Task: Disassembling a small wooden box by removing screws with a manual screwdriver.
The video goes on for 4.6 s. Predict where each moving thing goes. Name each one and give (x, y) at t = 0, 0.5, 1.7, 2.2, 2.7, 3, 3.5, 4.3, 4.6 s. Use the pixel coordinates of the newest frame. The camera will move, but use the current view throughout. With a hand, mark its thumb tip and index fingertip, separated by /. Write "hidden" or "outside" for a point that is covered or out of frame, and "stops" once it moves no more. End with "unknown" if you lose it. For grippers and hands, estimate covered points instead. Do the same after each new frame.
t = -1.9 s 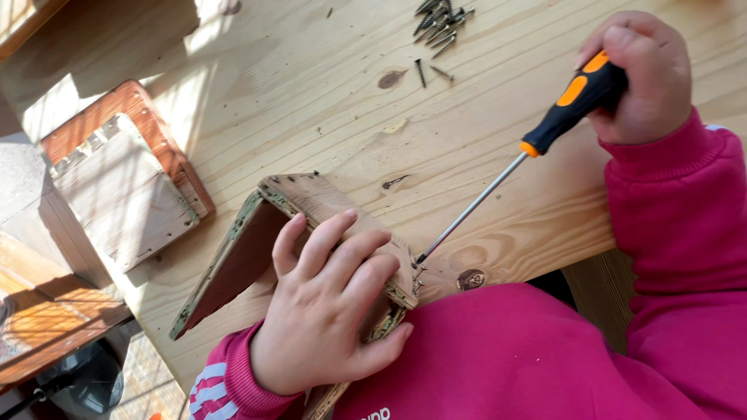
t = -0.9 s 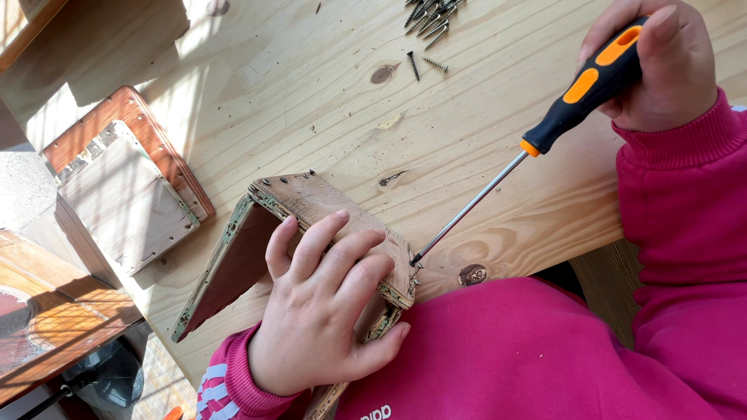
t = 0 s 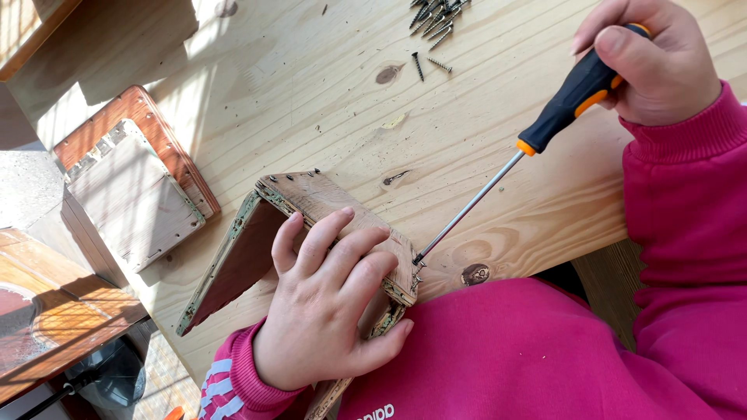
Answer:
black and orange screwdriver: (542, 133) (550, 134) (550, 147) (558, 153) (546, 140) (547, 142) (548, 136) (545, 129) (546, 130)
partly disassembled plywood box: (303, 250) (303, 249) (321, 222) (318, 225) (312, 233) (309, 237) (307, 244) stops
right hand: (600, 33)/(581, 47) (644, 47)/(602, 36) (651, 29)/(574, 79) (644, 53)/(578, 67) (648, 37)/(584, 69) (652, 36)/(581, 66) (639, 54)/(595, 39) (634, 26)/(580, 51) (663, 17)/(581, 44)

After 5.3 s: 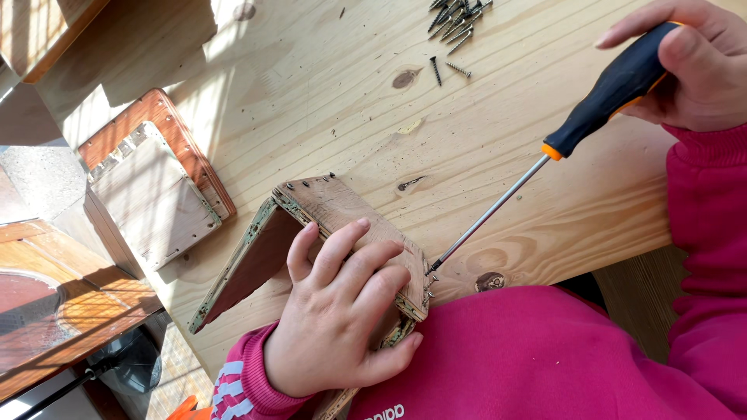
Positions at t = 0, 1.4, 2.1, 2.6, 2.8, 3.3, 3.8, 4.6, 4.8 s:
black and orange screwdriver: (566, 136) (569, 135) (539, 157) (533, 158) stops
partly disassembled plywood box: (320, 254) (321, 250) (337, 239) stops
small dark screw: (433, 267) (437, 267) (442, 261) stops
right hand: (677, 38)/(607, 41) (679, 47)/(607, 44) (606, 78)/(574, 97) (592, 75)/(564, 101) (590, 65)/(570, 103) (598, 61)/(571, 99) (598, 62)/(572, 98) (598, 82)/(565, 97) (591, 67)/(565, 98)

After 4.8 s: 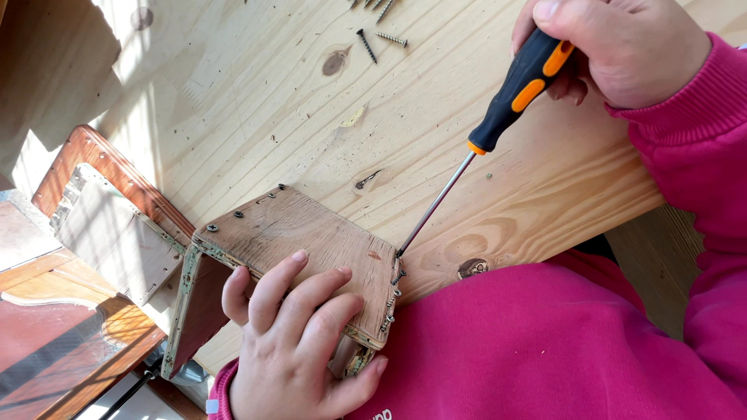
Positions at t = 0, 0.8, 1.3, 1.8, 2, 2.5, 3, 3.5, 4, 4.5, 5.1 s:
black and orange screwdriver: (491, 128) (499, 136) (497, 134) (500, 133) (499, 134) (500, 134) (491, 124) (492, 126) (495, 131) (509, 142) (507, 138)
partly disassembled plywood box: (278, 274) (278, 275) (277, 273) (275, 274) (275, 274) (275, 274) (270, 288) (274, 316) (270, 310) (283, 295) (281, 288)
left hand: (388, 361)/(359, 306) (387, 360)/(358, 308) (387, 360)/(358, 308) (386, 361)/(357, 309) (385, 359)/(358, 311) (386, 360)/(358, 310) (384, 360)/(353, 306) (418, 373)/(357, 324) (430, 343)/(361, 308) (393, 316)/(366, 302) (391, 323)/(363, 303)
right hand: (543, 5)/(518, 50) (567, 24)/(531, 56) (563, 13)/(530, 53) (561, 14)/(530, 51) (561, 15)/(528, 52) (562, 14)/(529, 48) (547, 3)/(522, 43) (548, 11)/(527, 53) (542, 25)/(529, 53) (550, 49)/(550, 70) (553, 43)/(550, 66)

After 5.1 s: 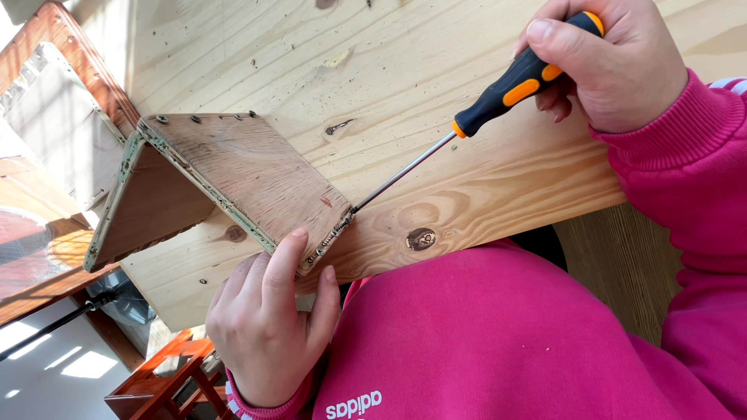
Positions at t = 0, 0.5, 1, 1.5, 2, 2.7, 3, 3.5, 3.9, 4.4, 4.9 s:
partly disassembled plywood box: (219, 201) (218, 202) (214, 208) (203, 209) (194, 213) stops
left hand: (324, 263)/(299, 235) (318, 264)/(301, 234) (321, 265)/(303, 237) (320, 263)/(306, 239) (312, 268)/(307, 238) stops
right hand: (535, 27)/(529, 51) (531, 25)/(525, 52) (532, 11)/(521, 56) (554, 7)/(523, 43) (555, 36)/(531, 30) (567, 10)/(538, 25) (561, 29)/(537, 24) (575, 25)/(534, 39) (570, 43)/(542, 8) (568, 34)/(539, 21) (561, 34)/(541, 15)

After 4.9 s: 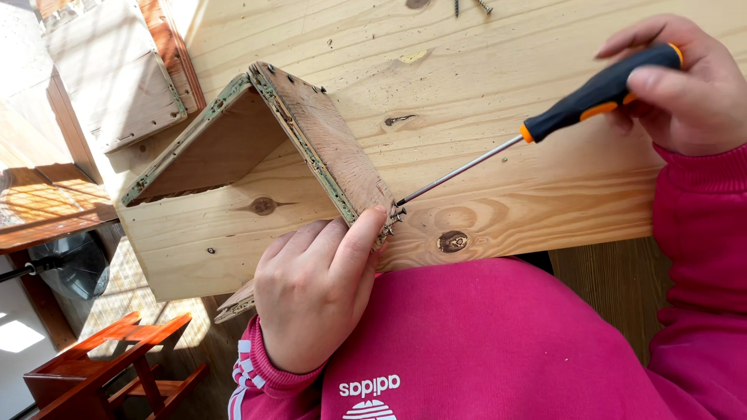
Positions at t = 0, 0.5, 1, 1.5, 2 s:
black and orange screwdriver: (539, 126) (529, 95) (473, 124) stops
partly disassembled plywood box: (273, 161) (275, 166) (273, 178) stops
right hand: (626, 76)/(607, 58) (628, 82)/(623, 50) (419, 211)/(415, 190) (416, 208)/(400, 196) (414, 178)/(413, 185)

